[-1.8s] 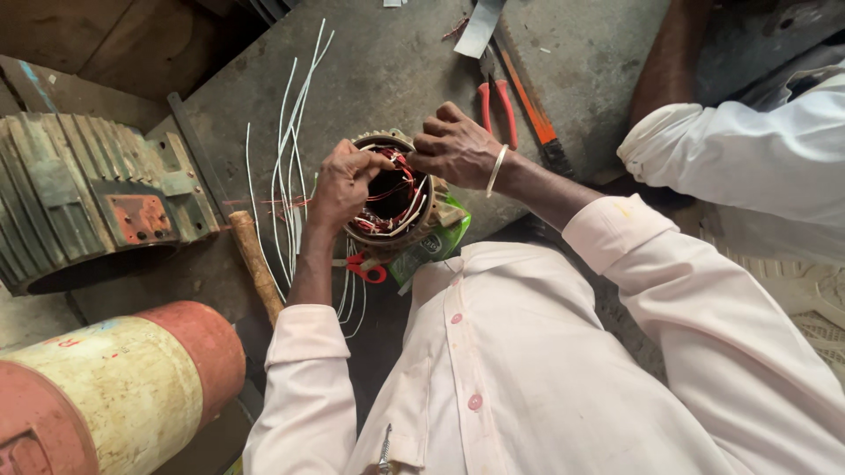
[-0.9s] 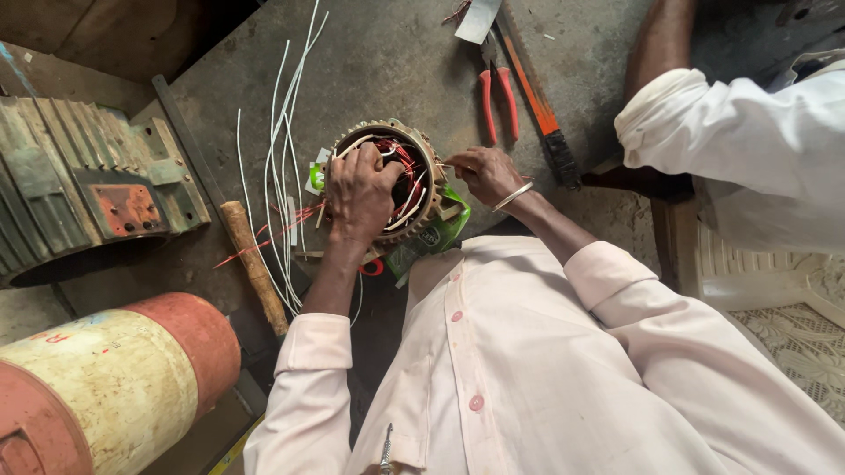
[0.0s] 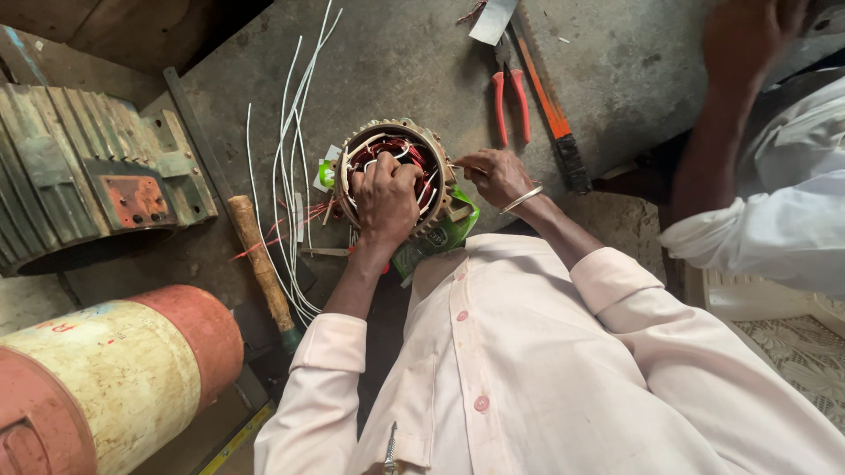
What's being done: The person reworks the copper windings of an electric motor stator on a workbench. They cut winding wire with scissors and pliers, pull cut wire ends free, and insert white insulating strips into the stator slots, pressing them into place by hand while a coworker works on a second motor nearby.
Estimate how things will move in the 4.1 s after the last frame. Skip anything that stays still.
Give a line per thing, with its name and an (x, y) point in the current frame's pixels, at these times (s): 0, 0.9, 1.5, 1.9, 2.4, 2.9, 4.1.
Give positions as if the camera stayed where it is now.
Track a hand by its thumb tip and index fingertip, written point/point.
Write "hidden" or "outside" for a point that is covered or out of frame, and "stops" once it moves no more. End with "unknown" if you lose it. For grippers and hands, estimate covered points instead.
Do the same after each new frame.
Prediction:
white-sleeved copper lead wires: (450, 165) (445, 159) (451, 156) (447, 160) (451, 162) (453, 159) (467, 149)
left hand: (411, 180)/(419, 175) (425, 173)/(424, 167) (420, 170)/(421, 168) (432, 171)/(427, 165) (433, 170)/(432, 162) (420, 184)/(411, 180) (433, 167)/(423, 154)
right hand: (470, 173)/(457, 163) (452, 165)/(449, 156) (458, 150)/(455, 144) (444, 149)/(444, 153) (449, 143)/(449, 144) (464, 131)/(465, 129) (503, 97)/(505, 95)

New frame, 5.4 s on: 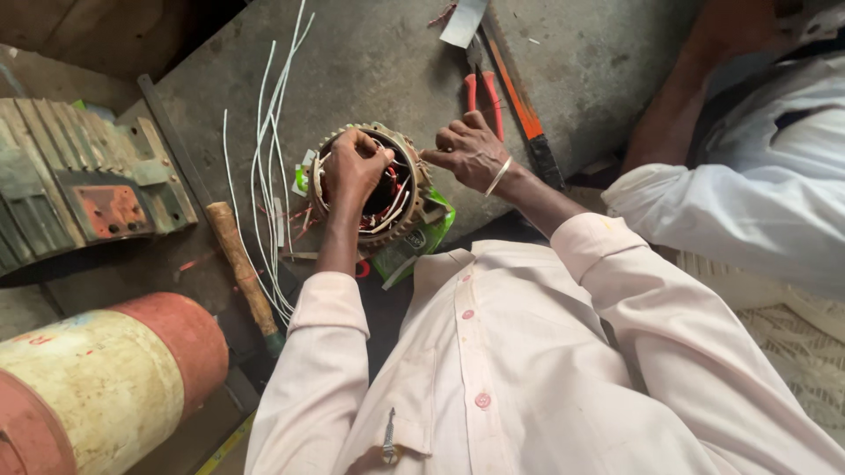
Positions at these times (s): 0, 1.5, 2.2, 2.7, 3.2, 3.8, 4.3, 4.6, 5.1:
red-handled pliers: (481, 87) (481, 87) (481, 87) (481, 87) (481, 87) (466, 99) (495, 195) (485, 191) (472, 181)
white-sleeved copper lead wires: (420, 160) (427, 172) (437, 164) (444, 158) (453, 155) (449, 153) (451, 146) (447, 142) (444, 148)
left hand: (390, 153)/(373, 150) (391, 173)/(369, 151) (382, 179)/(362, 158) (418, 175)/(429, 162) (435, 166)/(444, 154) (441, 158)/(443, 151) stops
right hand: (446, 160)/(422, 160) (445, 147)/(432, 140) (425, 193)/(406, 157) (476, 150)/(464, 145) (488, 124)/(480, 133) (459, 140)/(477, 119) (512, 241)/(507, 235) (505, 237)/(500, 233) (481, 212)/(481, 206)

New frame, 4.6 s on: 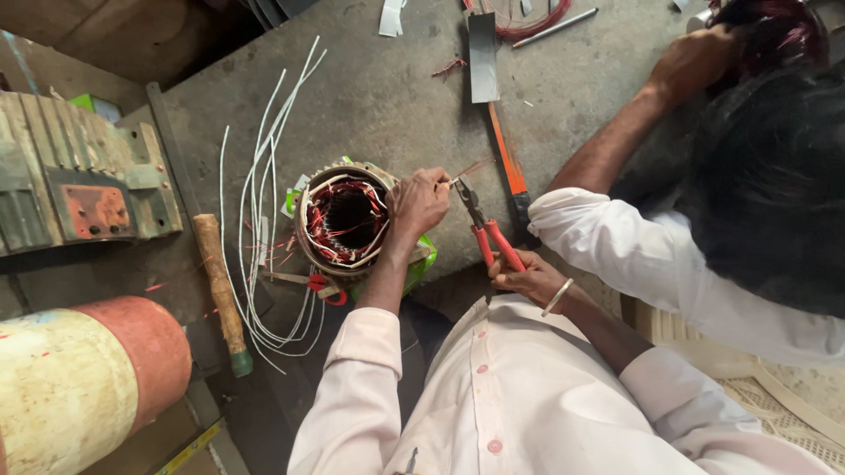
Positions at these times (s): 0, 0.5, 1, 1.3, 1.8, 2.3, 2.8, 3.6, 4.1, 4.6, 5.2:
red-handled pliers: (486, 232) (475, 220) (472, 224) (472, 218) (476, 208) (458, 208) stops
white-sleeved copper lead wires: (454, 179) (450, 185) (448, 191) (444, 187) (449, 179) (449, 184) (459, 186) (432, 192) stops
left hand: (443, 185)/(446, 178) (444, 188)/(444, 184) (443, 192)/(444, 188) (441, 191)/(439, 187) (441, 184)/(445, 174) (447, 185)/(443, 181) (454, 193)/(452, 186) (422, 346)/(428, 334) outside/(465, 464) outside/(350, 468) outside/(280, 469)
right hand: (500, 278)/(495, 273) (478, 250)/(479, 244) (461, 262)/(475, 263) (477, 249)/(480, 254) (467, 221)/(472, 204) (456, 183)/(454, 175) (468, 168)/(469, 170) (480, 247)/(477, 243) (521, 250)/(521, 241) (454, 288)/(455, 277) (369, 300)/(354, 274)

